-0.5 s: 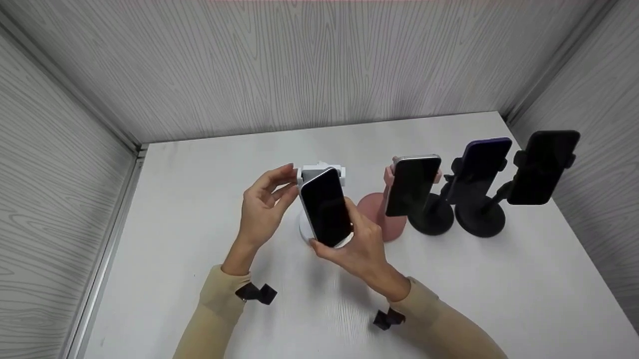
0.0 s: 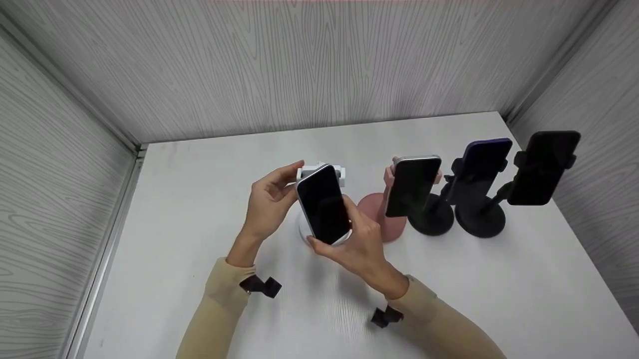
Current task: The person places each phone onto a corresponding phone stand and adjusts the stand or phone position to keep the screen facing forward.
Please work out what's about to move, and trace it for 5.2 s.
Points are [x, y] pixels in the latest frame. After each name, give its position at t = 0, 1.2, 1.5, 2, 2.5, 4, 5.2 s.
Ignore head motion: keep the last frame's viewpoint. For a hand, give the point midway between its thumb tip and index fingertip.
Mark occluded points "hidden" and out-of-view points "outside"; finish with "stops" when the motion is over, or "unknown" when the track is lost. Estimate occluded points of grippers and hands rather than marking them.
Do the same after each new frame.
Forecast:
silver-edged phone with black screen: [323, 204] [325, 199] [326, 197] [328, 195] [330, 194] [334, 188] [331, 187]
right hand: [317, 212] [321, 203] [321, 201] [324, 199] [327, 197] [335, 189] [328, 190]

